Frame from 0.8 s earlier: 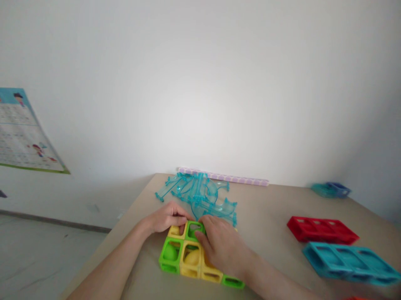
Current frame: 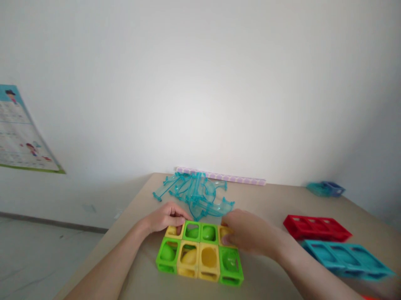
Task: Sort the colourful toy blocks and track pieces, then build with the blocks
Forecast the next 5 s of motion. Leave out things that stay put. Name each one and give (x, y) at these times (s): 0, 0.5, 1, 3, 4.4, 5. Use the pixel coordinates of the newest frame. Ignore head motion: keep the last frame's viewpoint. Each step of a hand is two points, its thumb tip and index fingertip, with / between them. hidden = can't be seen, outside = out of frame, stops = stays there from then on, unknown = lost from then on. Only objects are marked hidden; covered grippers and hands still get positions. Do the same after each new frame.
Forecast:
yellow cube block: (174, 231) (173, 231) (174, 232) (180, 202) (183, 201) (184, 202)
yellow cube block: (226, 235) (226, 241) (200, 217) (205, 211) (203, 208) (202, 206)
green cube block: (231, 266) (227, 275) (231, 278) stops
left hand: (187, 223)/(192, 226) (187, 224)/(193, 225) (188, 225)/(191, 228) (179, 191)/(190, 196) (188, 205)/(185, 191) (188, 211)/(186, 194)
right hand: (227, 237)/(228, 234) (222, 247)/(227, 239) (200, 219)/(208, 219) (204, 208)/(206, 198) (203, 209)/(207, 213) (205, 204)/(205, 218)

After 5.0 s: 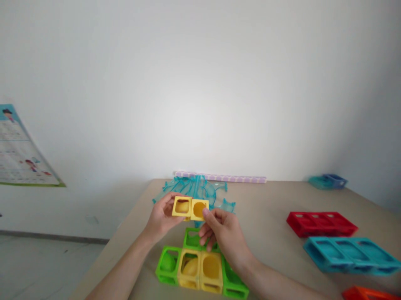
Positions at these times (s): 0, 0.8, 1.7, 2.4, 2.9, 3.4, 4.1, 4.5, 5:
yellow cube block: (182, 208) (177, 212) (170, 205) (191, 220) (189, 220) (190, 217) (167, 201) (177, 209) (186, 224)
yellow cube block: (200, 210) (196, 212) (188, 201) (209, 219) (207, 217) (205, 214) (183, 192) (193, 202) (189, 203)
yellow cube block: (189, 269) (189, 269) (189, 269) (185, 269) (185, 272) (189, 273) (215, 206) (212, 200) (208, 208)
left hand: (186, 216)/(184, 199) (180, 214)/(183, 204) (180, 205)/(178, 195) (203, 227)/(202, 214) (202, 226)/(202, 212) (200, 223)/(201, 210) (177, 196)/(175, 190) (185, 202)/(186, 194) (191, 210)/(190, 190)
right hand: (202, 208)/(204, 222) (198, 225)/(205, 224) (189, 250)/(194, 239) (187, 283)/(194, 281) (185, 279)/(193, 282) (188, 261)/(200, 269) (210, 209)/(213, 203) (210, 204)/(207, 203) (205, 222)/(201, 215)

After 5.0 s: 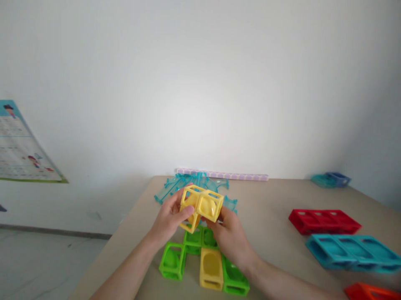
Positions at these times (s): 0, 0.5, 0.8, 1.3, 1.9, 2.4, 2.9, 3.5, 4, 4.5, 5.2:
yellow cube block: (189, 220) (185, 232) (183, 222) (187, 228) (188, 223) (186, 225) (189, 225) (187, 228) (188, 224) (189, 228) (232, 228)
yellow cube block: (191, 199) (186, 210) (179, 200) (188, 204) (185, 201) (181, 203) (181, 203) (180, 205) (180, 203) (184, 205) (240, 212)
yellow cube block: (211, 205) (206, 210) (198, 195) (203, 200) (200, 195) (199, 193) (197, 194) (199, 197) (197, 195) (203, 200) (259, 224)
yellow cube block: (211, 268) (211, 268) (211, 268) (195, 272) (187, 263) (205, 219) (205, 214) (208, 218) (204, 214) (202, 223) (248, 242)
green cube block: (172, 261) (172, 261) (172, 261) (172, 261) (172, 261) (172, 261) (172, 261) (172, 261) (172, 261) (172, 261) (167, 269)
green cube block: (209, 238) (209, 238) (209, 238) (209, 238) (209, 238) (209, 238) (209, 238) (209, 238) (209, 238) (209, 238) (209, 248)
green cube block: (235, 277) (235, 277) (235, 277) (235, 277) (235, 277) (235, 277) (235, 277) (235, 277) (235, 277) (235, 277) (209, 279)
left hand: (193, 207)/(192, 187) (194, 215)/(192, 196) (183, 200)/(180, 194) (190, 202)/(196, 203) (187, 197)/(195, 206) (189, 207)/(189, 194) (190, 210)/(187, 198) (189, 212)/(187, 200) (191, 206)/(181, 195) (196, 217)/(184, 183) (196, 246)/(207, 231)
right hand: (208, 218)/(203, 212) (202, 214)/(202, 214) (201, 225)/(207, 207) (195, 285)/(200, 286) (194, 271)/(199, 278) (216, 202)/(210, 215) (209, 208)/(208, 215) (203, 213)/(204, 217) (204, 210)/(201, 205) (207, 211)/(204, 198) (251, 229)/(252, 218)

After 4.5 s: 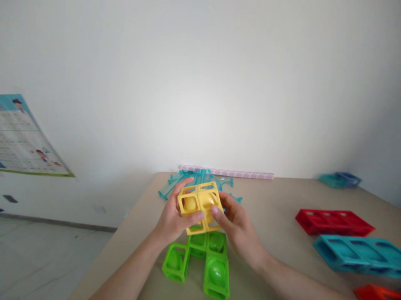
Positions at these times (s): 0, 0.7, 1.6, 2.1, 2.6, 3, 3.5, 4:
yellow cube block: (195, 224) (238, 226) (236, 239) (240, 245) (224, 238) (223, 238) (242, 255) (296, 191)
yellow cube block: (189, 202) (246, 210) (237, 219) (243, 224) (225, 221) (224, 221) (244, 235) (297, 180)
yellow cube block: (209, 197) (267, 223) (265, 229) (264, 233) (248, 228) (246, 228) (270, 244) (315, 181)
yellow cube block: (213, 220) (257, 240) (257, 247) (260, 255) (244, 248) (243, 248) (266, 266) (315, 193)
green cube block: (176, 262) (175, 264) (167, 259) (167, 257) (166, 256) (165, 255) stops
green cube block: (197, 244) (198, 240) (189, 237) (188, 236) stops
green cube block: (217, 243) (217, 245) (207, 239) (206, 238) stops
green cube block: (217, 275) (217, 276) (207, 272) (206, 271) (204, 269) (202, 269) (199, 272) (198, 271)
left hand: (202, 214)/(189, 180) (201, 242)/(212, 228) (186, 234)/(203, 228) (186, 234)/(202, 226) (183, 232)/(200, 225) (182, 232)/(200, 225) (182, 232)/(200, 228) (182, 232)/(200, 230)
right hand: (213, 208)/(210, 195) (258, 228)/(259, 217) (251, 240)/(235, 211) (254, 237)/(250, 230) (247, 239)/(249, 208) (242, 238)/(239, 220) (267, 254)/(260, 233) (316, 181)/(306, 174)

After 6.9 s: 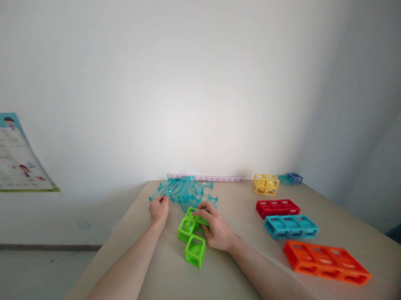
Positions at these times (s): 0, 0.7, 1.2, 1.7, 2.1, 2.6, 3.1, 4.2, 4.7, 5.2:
green cube block: (195, 250) (190, 250) (191, 253) (195, 249) (192, 245) (201, 239) (197, 220) (207, 205) (205, 209) (199, 209)
green cube block: (186, 230) (186, 227) (185, 228) (186, 226) (184, 222) (192, 215) (186, 203) (188, 208) (189, 205) (183, 206)
green cube block: (192, 215) (192, 214) (192, 214) (192, 211) (189, 205) (197, 200) (187, 189) (189, 192) (190, 188) (180, 189)
green cube block: (203, 220) (201, 219) (203, 220) (204, 214) (202, 209) (210, 205) (201, 189) hidden hidden (190, 191)
right hand: (208, 228)/(193, 214) (204, 230)/(191, 215) (208, 230)/(196, 209) (207, 224)/(201, 204) (205, 218)/(201, 204) (207, 213)/(209, 198) (199, 217)/(199, 201) (208, 204)/(210, 205) (201, 213)/(206, 210) (201, 220)/(203, 213)

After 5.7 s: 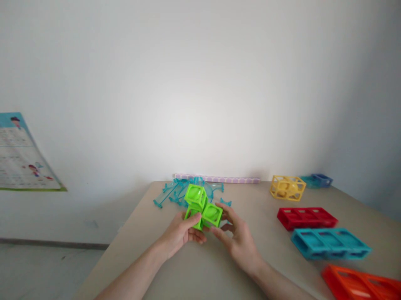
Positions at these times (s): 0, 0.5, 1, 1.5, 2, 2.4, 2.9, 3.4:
green cube block: (212, 216) (208, 225) (209, 237) (203, 244) (196, 252) (196, 252) (217, 258) (228, 261)
left hand: (202, 215)/(206, 219) (204, 222)/(205, 216) (205, 229)/(201, 210) (200, 223)/(192, 213) (204, 224)/(197, 208) (196, 221)/(194, 209) (209, 245)/(209, 227) (210, 272)/(210, 238)
right hand: (213, 225)/(214, 207) (214, 237)/(207, 214) (216, 231)/(225, 198) (222, 215)/(218, 203) (219, 216)/(214, 203) (224, 224)/(219, 207) (233, 218)/(227, 204) (236, 216)/(231, 209)

